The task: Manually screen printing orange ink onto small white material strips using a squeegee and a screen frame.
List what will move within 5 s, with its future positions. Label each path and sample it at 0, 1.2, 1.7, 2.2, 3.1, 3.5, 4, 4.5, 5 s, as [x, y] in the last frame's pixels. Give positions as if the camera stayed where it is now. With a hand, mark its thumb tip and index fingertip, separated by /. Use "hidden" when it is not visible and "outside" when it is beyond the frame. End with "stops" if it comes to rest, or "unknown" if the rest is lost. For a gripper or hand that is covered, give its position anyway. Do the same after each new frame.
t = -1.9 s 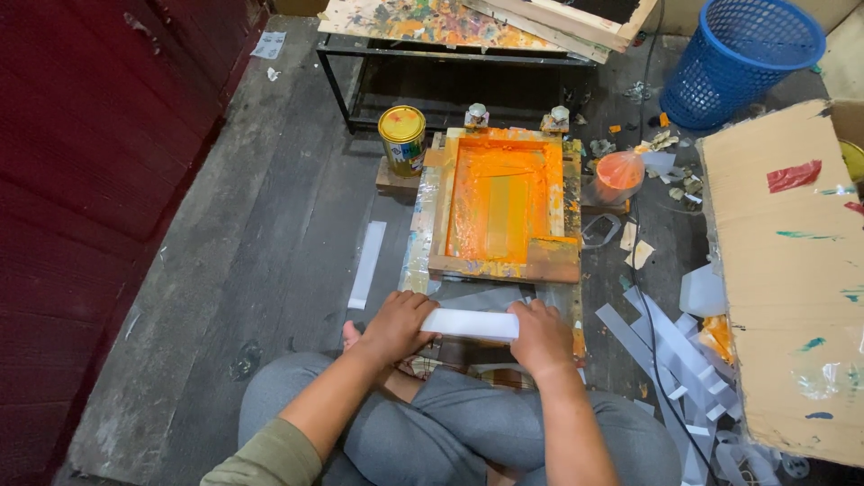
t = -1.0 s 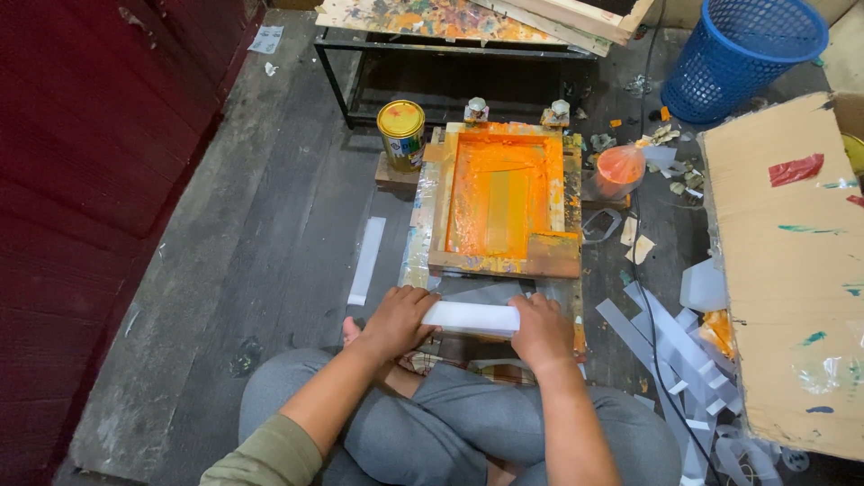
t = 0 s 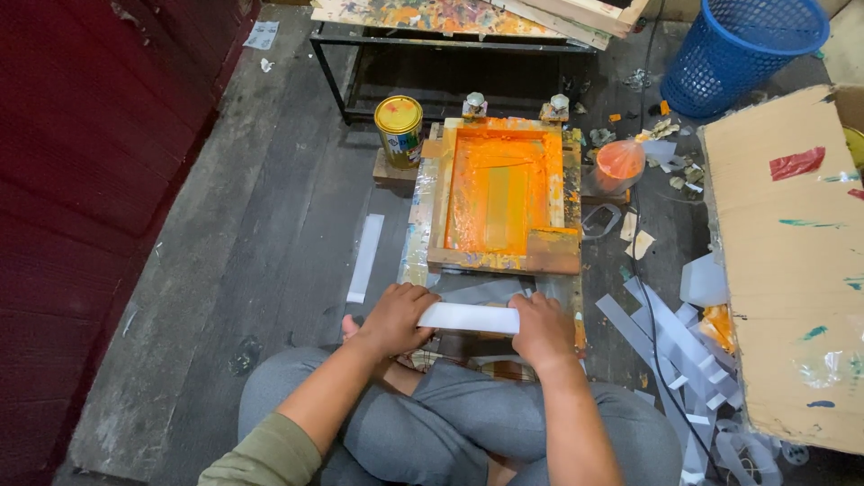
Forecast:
translucent white strip: hidden hidden hidden hidden [471, 306] [479, 296] [486, 276] [476, 299] [496, 283]
left hand: [435, 327]/[438, 300] [435, 327]/[439, 300] [449, 333]/[443, 299] [448, 327]/[443, 299] [452, 320]/[446, 290] [447, 311]/[441, 283] [405, 283]/[414, 244] [418, 274]/[433, 262] [423, 284]/[428, 267]
right hand: [524, 331]/[516, 309] [527, 329]/[516, 313] [501, 337]/[497, 305] [494, 334]/[489, 306] [499, 323]/[502, 300] [497, 313]/[507, 277] [532, 280]/[552, 264] [521, 280]/[529, 269] [550, 270]/[560, 264]

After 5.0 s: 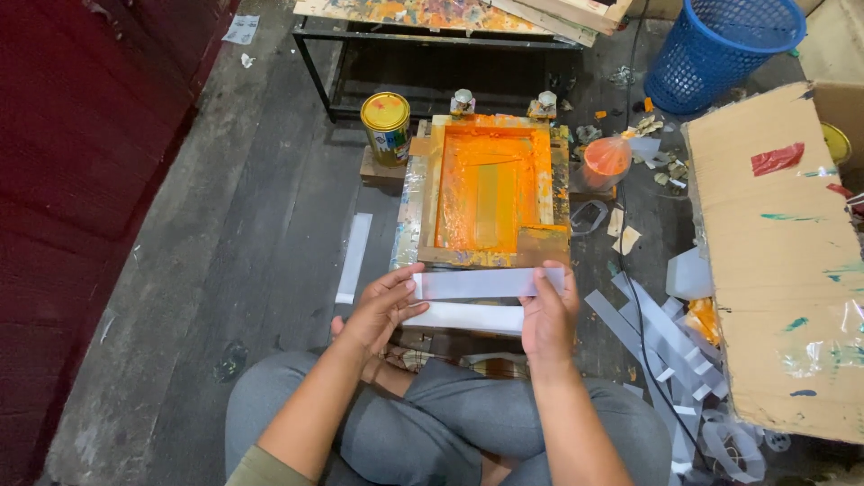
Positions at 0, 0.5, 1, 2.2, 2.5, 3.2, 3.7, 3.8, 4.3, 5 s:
translucent white strip: [486, 283] [484, 291] [502, 309] [506, 314] [504, 314] [503, 313] [483, 314] [478, 313] [457, 305] [427, 291]
left hand: [412, 286]/[417, 269] [419, 287]/[419, 271] [435, 302]/[432, 298] [446, 323]/[437, 322] [445, 322]/[435, 320] [437, 314]/[429, 316] [417, 305]/[409, 307] [412, 303]/[405, 305] [386, 290]/[379, 293] [359, 277]/[349, 285]
right hand: [539, 270]/[549, 264] [489, 284]/[495, 265] [456, 303]/[460, 281] [447, 308]/[436, 302] [448, 306]/[440, 301] [459, 303]/[445, 296] [461, 302]/[445, 293] [462, 301]/[447, 292] [466, 297]/[451, 286] [483, 290]/[468, 275]

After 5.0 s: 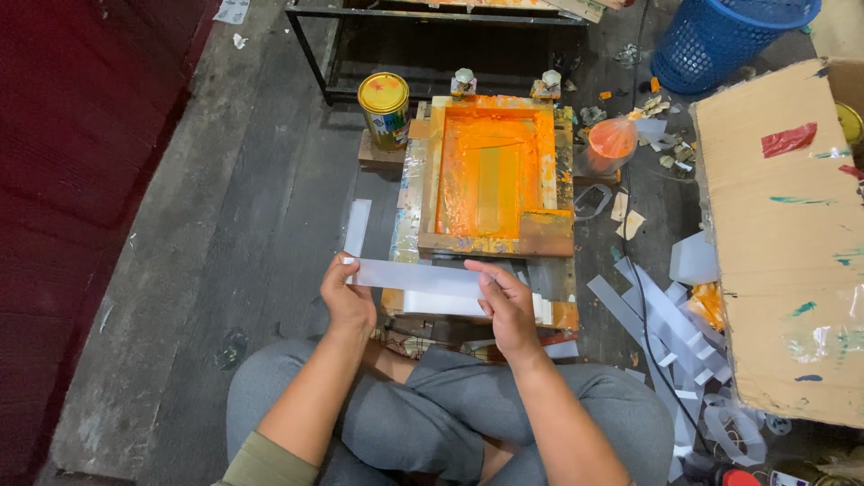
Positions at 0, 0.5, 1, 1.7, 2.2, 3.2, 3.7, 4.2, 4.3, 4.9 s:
translucent white strip: [427, 278] [415, 274] [415, 262] [381, 285] [388, 288] [397, 283] [397, 278] [410, 277] [413, 277] [438, 272]
left hand: [357, 264]/[347, 273] [348, 258]/[343, 265] [341, 245]/[373, 225] [459, 296]/[458, 299] [447, 290]/[448, 305] [440, 279]/[413, 273] [440, 264]/[423, 261] [424, 266]/[412, 267] [426, 264]/[414, 266] [427, 257]/[414, 269]
right hand: [483, 277]/[468, 262] [479, 277]/[467, 264] [483, 275]/[471, 260] [441, 299]/[430, 280] [439, 304]/[431, 280] [453, 302]/[445, 273] [466, 293]/[457, 266] [483, 286]/[474, 262] [486, 285]/[478, 261] [514, 277]/[505, 257]

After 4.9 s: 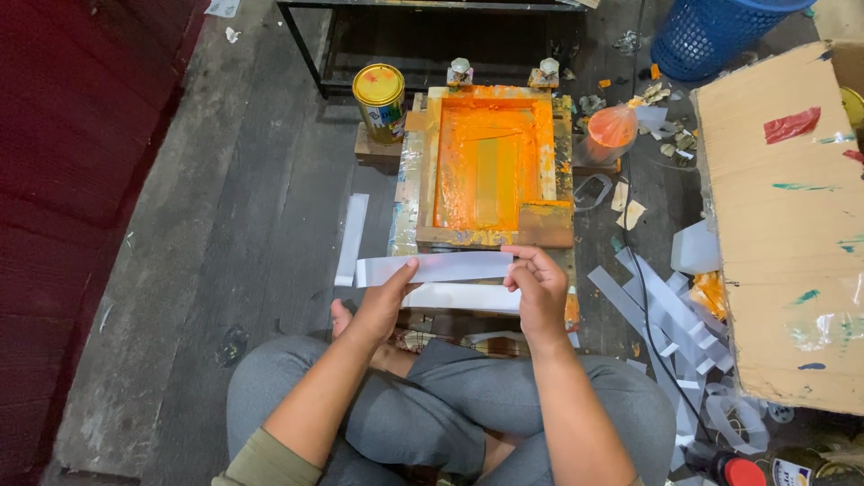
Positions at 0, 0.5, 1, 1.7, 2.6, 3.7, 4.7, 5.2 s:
translucent white strip: [436, 266] [456, 262] [474, 260] [475, 257] [474, 252] [471, 248] [485, 261] [504, 277]
left hand: [424, 251]/[412, 263] [414, 257]/[411, 255] [403, 255]/[417, 266] [401, 252]/[404, 261] [405, 252]/[404, 249] [397, 258]/[399, 248] [418, 266]/[411, 254] [443, 291]/[437, 280]
right hand: [513, 269]/[503, 249] [534, 262]/[528, 244] [551, 259]/[547, 245] [551, 258]/[547, 243] [543, 255]/[542, 242] [544, 254]/[542, 251] [515, 258]/[506, 239] [454, 286]/[447, 270]

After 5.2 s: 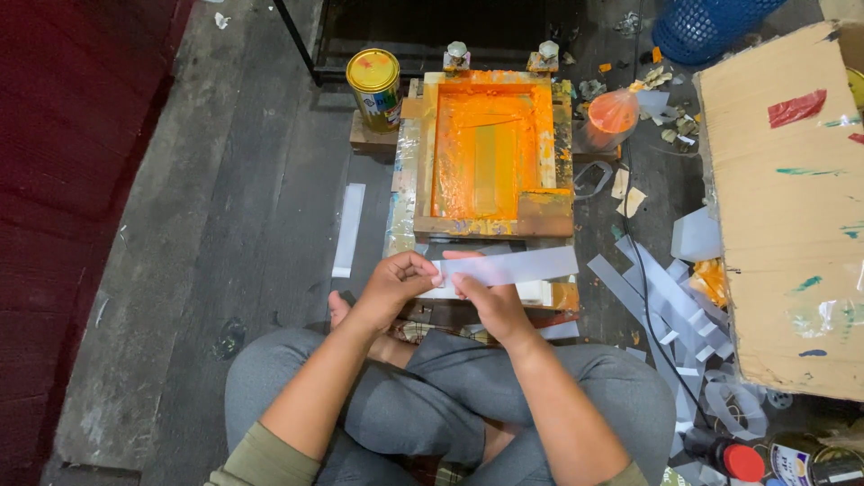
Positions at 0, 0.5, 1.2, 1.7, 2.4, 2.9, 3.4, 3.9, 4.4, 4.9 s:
translucent white strip: [504, 267] [505, 283] [499, 282] [476, 276] [426, 260] [411, 254] [411, 251] [392, 259] [368, 263] [368, 261]
left hand: [442, 282]/[436, 270] [447, 290]/[440, 277] [434, 276]/[419, 263] [403, 259]/[391, 243] [359, 247]/[345, 238] [344, 242]/[327, 237] [340, 234]/[336, 227] [419, 267]/[427, 245] [440, 285]/[437, 279] [437, 283]/[434, 279]
right hand: [453, 277]/[445, 261] [449, 282]/[440, 264] [454, 276]/[447, 258] [459, 273]/[453, 251] [461, 271]/[457, 250] [472, 265]/[464, 247] [482, 260]/[471, 243] [468, 266]/[456, 252] [449, 282]/[435, 265] [447, 286]/[434, 264]

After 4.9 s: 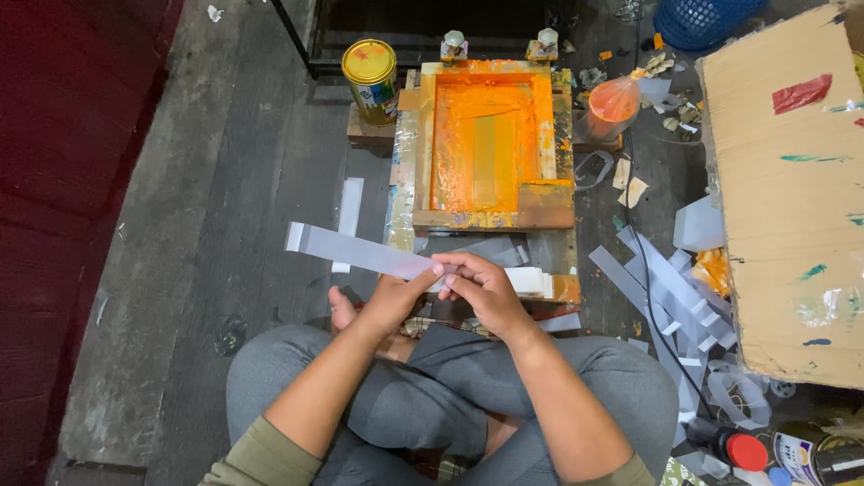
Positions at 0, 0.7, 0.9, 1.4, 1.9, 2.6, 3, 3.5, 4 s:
translucent white strip: [367, 254] [385, 252] [390, 250] [402, 249] [420, 240] [440, 224] [465, 227] [477, 251] [475, 276]
left hand: [437, 275]/[434, 271] [431, 257]/[430, 248] [429, 252]/[427, 241] [406, 240]/[417, 229] [395, 234]/[405, 221] [378, 221]/[383, 216] [409, 243]/[402, 222] [464, 320]/[471, 301] [463, 326]/[467, 318]
right hand: [447, 278]/[434, 256] [463, 271]/[448, 248] [465, 271]/[452, 250] [478, 264]/[465, 246] [496, 254]/[487, 228] [510, 236]/[503, 224] [531, 225]/[541, 204] [495, 190]/[496, 162] [513, 235]/[507, 175]

